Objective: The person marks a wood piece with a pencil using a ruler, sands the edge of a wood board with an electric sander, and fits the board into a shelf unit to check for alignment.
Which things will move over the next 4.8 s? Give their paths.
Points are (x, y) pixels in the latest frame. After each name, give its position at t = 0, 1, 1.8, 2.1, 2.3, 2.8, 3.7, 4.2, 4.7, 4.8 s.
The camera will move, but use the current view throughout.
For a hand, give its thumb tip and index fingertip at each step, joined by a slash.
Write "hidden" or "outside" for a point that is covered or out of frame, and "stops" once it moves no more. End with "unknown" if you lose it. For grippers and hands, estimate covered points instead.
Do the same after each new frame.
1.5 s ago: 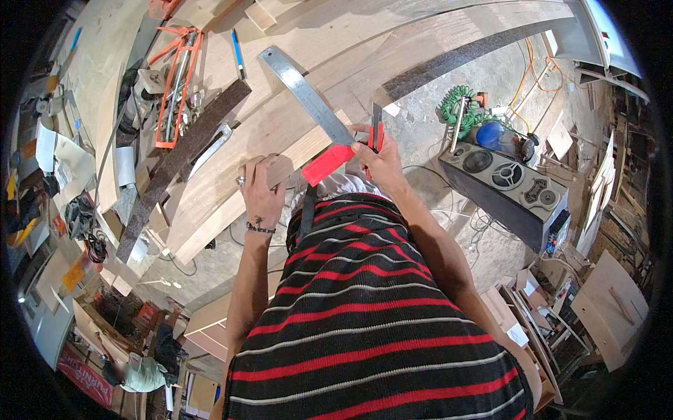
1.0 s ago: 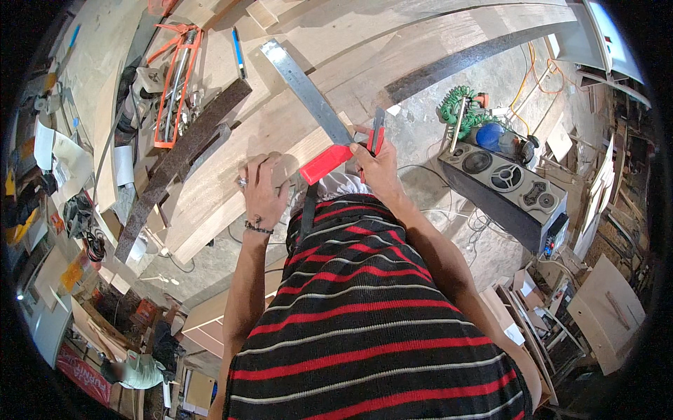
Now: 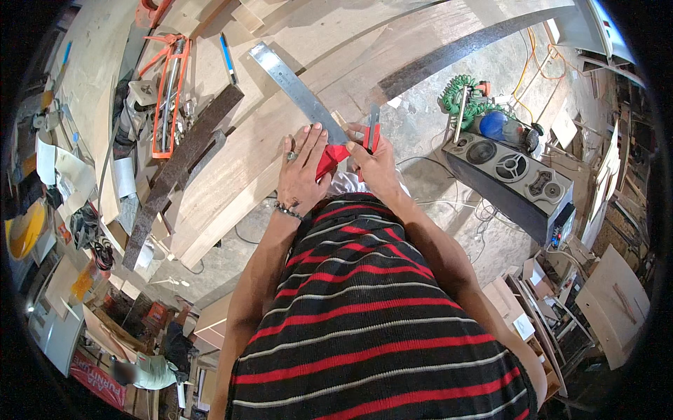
red utility knife: (372, 132) (348, 133) (341, 132) (342, 134) (343, 134) (354, 149) (345, 132) (345, 134) (350, 135) (352, 139)
right hand: (349, 146)/(348, 130) (360, 154)/(360, 128) (353, 150)/(355, 138) (355, 153)/(356, 139) (355, 153)/(356, 142) (366, 165)/(366, 154) (351, 145)/(358, 134) (357, 150)/(358, 139) (359, 152)/(362, 144) (361, 155)/(365, 148)

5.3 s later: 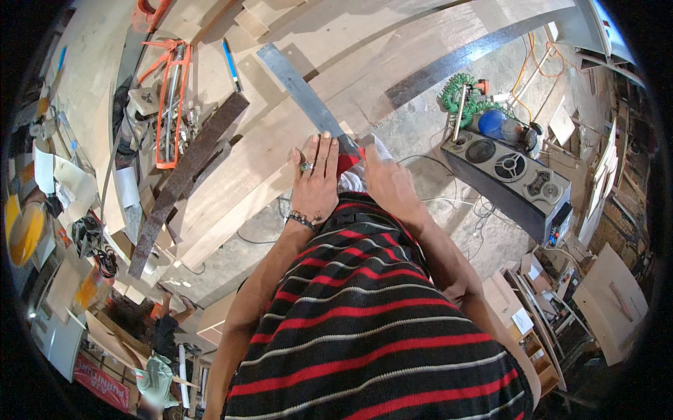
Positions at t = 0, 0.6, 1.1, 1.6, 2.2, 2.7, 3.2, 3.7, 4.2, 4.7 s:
red utility knife: (362, 152) (375, 157) (355, 141) (356, 146) (386, 162) (352, 140) (357, 148) (374, 138) (368, 146) (367, 145)
left hand: (330, 178)/(333, 143) (331, 174)/(331, 140) (329, 177)/(331, 140) (330, 177)/(332, 142) (336, 173)/(329, 140) (331, 175)/(330, 139) (330, 171)/(330, 138) (332, 173)/(327, 139) (343, 170)/(330, 140) (343, 170)/(331, 140)
right hand: (371, 167)/(376, 159) (375, 171)/(383, 164) (358, 153)/(364, 146) (362, 161)/(367, 149) (388, 175)/(391, 163) (356, 152)/(364, 145) (368, 166)/(369, 157) (374, 148)/(378, 148) (366, 153)/(369, 155) (366, 150)/(368, 154)

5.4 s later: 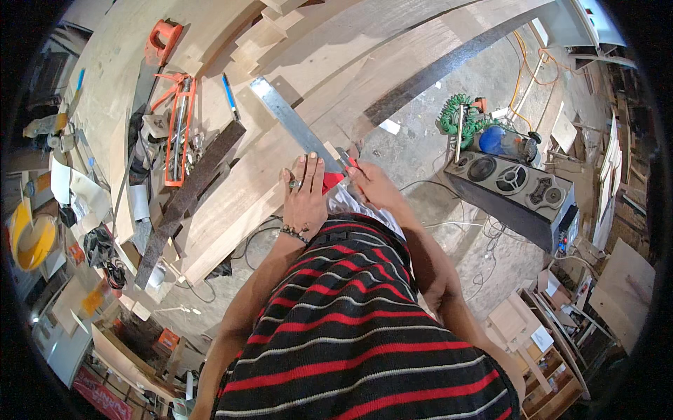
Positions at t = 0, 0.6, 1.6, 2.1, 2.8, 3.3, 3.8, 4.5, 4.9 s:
steel try square with red handle: (296, 127) (297, 127) (297, 121) (305, 128) (319, 99) (293, 111) stops
red utility knife: (351, 162) (346, 155) (362, 102) (321, 88) stops
long thin wood strip: (254, 217) (255, 216) (246, 217) (251, 218) (246, 219) (239, 220) (242, 209) (294, 260) (313, 298)
left hand: (325, 194)/(319, 160) (323, 194)/(320, 161) (325, 184)/(319, 151) (331, 191)/(321, 158) (295, 192)/(286, 169) (283, 188)/(282, 174) (241, 226)/(230, 222) (300, 335)/(299, 333) (336, 314)/(308, 284)
right hand: (350, 173)/(351, 180) (332, 155)/(352, 165) (305, 81)/(308, 71) (339, 166)/(345, 162) (368, 105)/(366, 96) (325, 162)/(318, 145) (308, 127)/(317, 132) (288, 188)/(283, 184) (305, 280)/(299, 281)

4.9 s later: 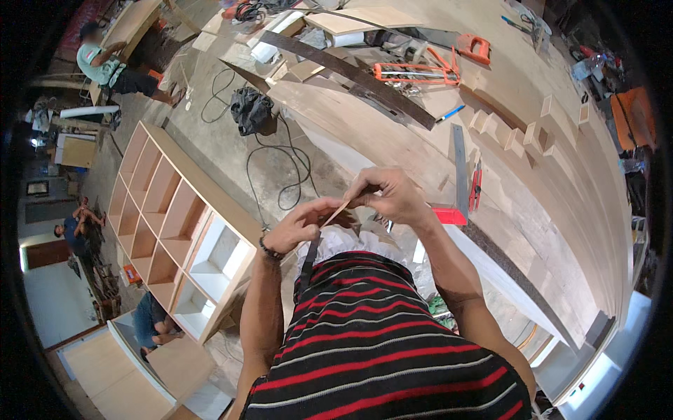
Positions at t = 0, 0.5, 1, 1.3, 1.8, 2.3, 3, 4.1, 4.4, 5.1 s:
long thin wood strip: (336, 214) (234, 221) (196, 225) (194, 219) (194, 206) (173, 200) (176, 209) (169, 204) (171, 202) (178, 192)
wooden sanding block with red sandpaper: (305, 70) (305, 70) (305, 70) (309, 70) (280, 87) (200, 147) (173, 142) (185, 155) (189, 144) (194, 131)
left hand: (331, 240)/(349, 206) (274, 199)/(262, 181) (222, 183)/(212, 173) (213, 175)/(203, 167) (221, 166)/(211, 153) (205, 168)/(194, 154) (204, 174)/(194, 160) (199, 173)/(188, 160) (201, 173)/(192, 157) (210, 163)/(199, 147)
right hand: (352, 202)/(353, 196) (320, 112)/(331, 103) (310, 70)/(335, 62) (322, 65)/(337, 67) (298, 80)/(306, 75) (218, 134)/(218, 140) (183, 135)/(190, 137) (190, 145)/(199, 138) (195, 139)/(198, 131) (196, 128)/(203, 120)

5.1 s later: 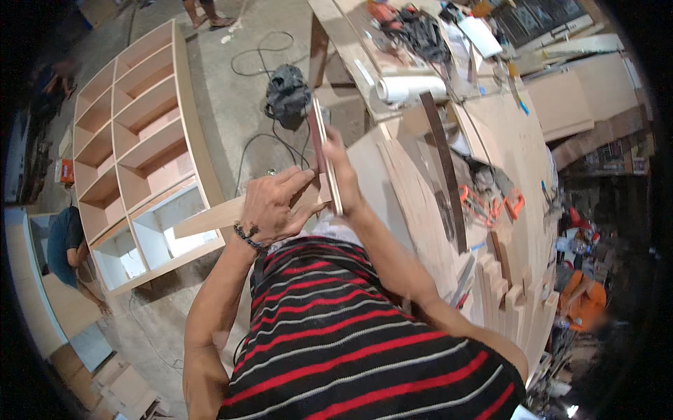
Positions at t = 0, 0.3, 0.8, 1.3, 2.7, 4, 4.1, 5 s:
long thin wood strip: (246, 208) (261, 212) (254, 205) (278, 200) (191, 168) (117, 203) (121, 201) (108, 186)
wooden sanding block with red sandpaper: (325, 155) (334, 151) (345, 151) (311, 133) (382, 127) hidden hidden hidden
left hand: (317, 206)/(312, 176) (335, 207)/(329, 178) (316, 163)/(313, 143) (279, 143)/(303, 158) (94, 217)/(99, 207) (115, 303)/(115, 296) (131, 315)/(128, 303) (109, 295)/(113, 283)
right hand: (329, 153)/(320, 132) (334, 138)/(329, 118) (359, 151)/(337, 128) (315, 160)/(316, 120) (256, 151)/(241, 108) (133, 130)/(123, 124) (131, 125)/(121, 122) (126, 115)/(115, 118)

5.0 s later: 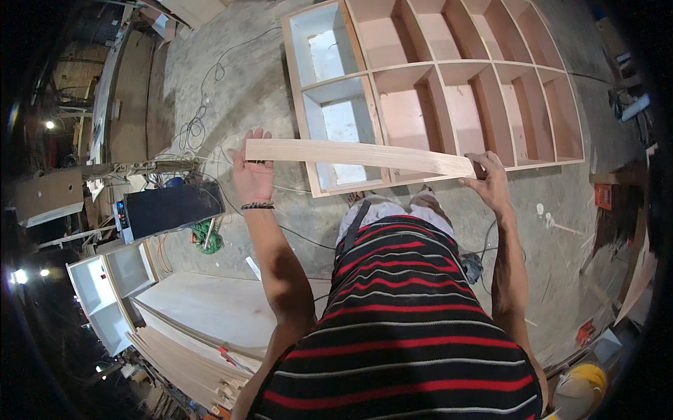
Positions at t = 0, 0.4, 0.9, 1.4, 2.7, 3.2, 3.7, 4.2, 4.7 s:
long thin wood strip: (366, 155) (317, 160) (318, 173) (367, 157) (380, 142) (380, 149) (380, 150) (378, 138) (375, 132)
left hand: (227, 149)/(250, 133) (210, 149)/(231, 135) (242, 190)/(246, 183) (362, 231)/(362, 227) (382, 178)/(381, 180) (384, 184)/(381, 179) (384, 188)/(379, 181) (384, 190)/(380, 183) (386, 177)/(381, 177)
right hand: (463, 181)/(470, 156) (421, 191)/(429, 166) (418, 165)/(417, 138) (368, 119)/(372, 113) (419, 168)/(422, 166) (428, 221)/(432, 222) (428, 224)/(433, 225) stops

